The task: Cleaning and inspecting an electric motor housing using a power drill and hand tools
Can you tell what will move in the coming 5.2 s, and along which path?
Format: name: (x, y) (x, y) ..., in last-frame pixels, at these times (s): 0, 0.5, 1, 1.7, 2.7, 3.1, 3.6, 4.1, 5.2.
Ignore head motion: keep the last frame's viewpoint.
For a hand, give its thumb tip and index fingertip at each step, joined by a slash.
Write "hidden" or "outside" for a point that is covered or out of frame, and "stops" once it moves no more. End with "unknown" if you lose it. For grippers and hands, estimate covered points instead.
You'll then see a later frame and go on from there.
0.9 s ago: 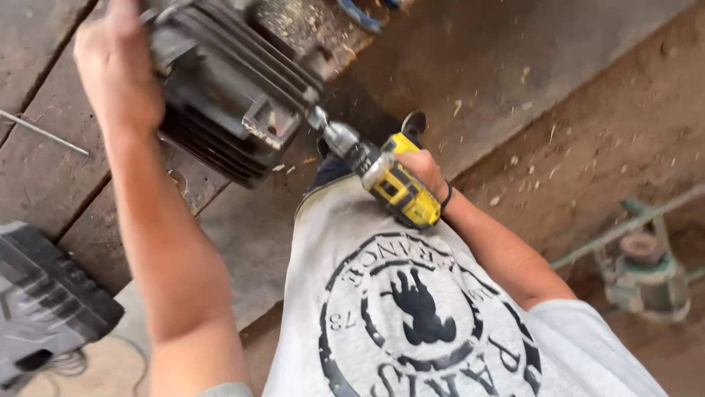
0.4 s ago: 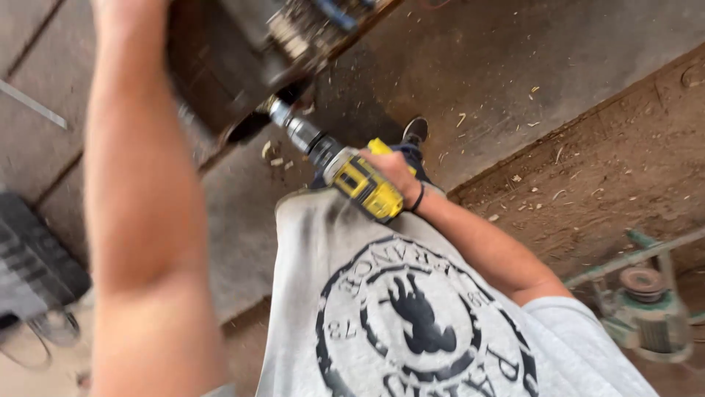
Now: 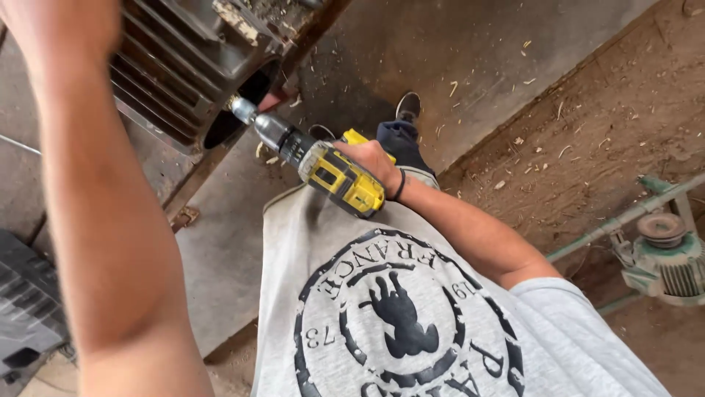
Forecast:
yellow and black cordless drill: (333, 174) (343, 171) (315, 145) (308, 156) (292, 153) (306, 167) (313, 168) (338, 182) (322, 174)
right hand: (326, 172)/(326, 155) (334, 168)/(326, 152) (291, 143)/(299, 135) (299, 160)/(308, 153) (311, 155)/(280, 105) (331, 164)/(303, 125) (339, 158)/(310, 114) (349, 152)/(336, 128) (336, 139)/(312, 120)

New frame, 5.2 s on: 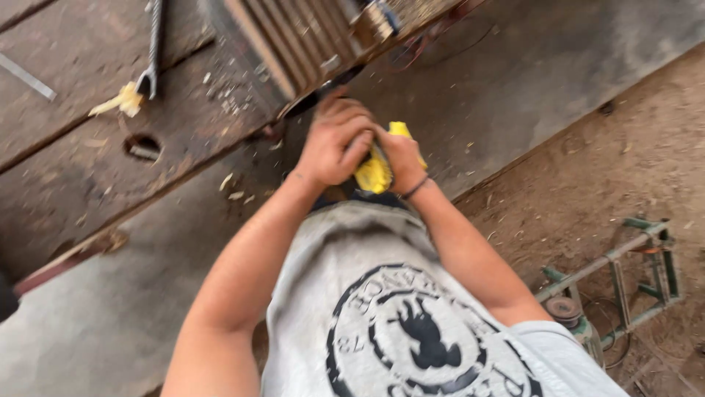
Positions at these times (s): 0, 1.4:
left hand: (370, 133)/(374, 135) (362, 131)/(357, 131)
right hand: (373, 145)/(360, 123) (368, 166)/(364, 159)

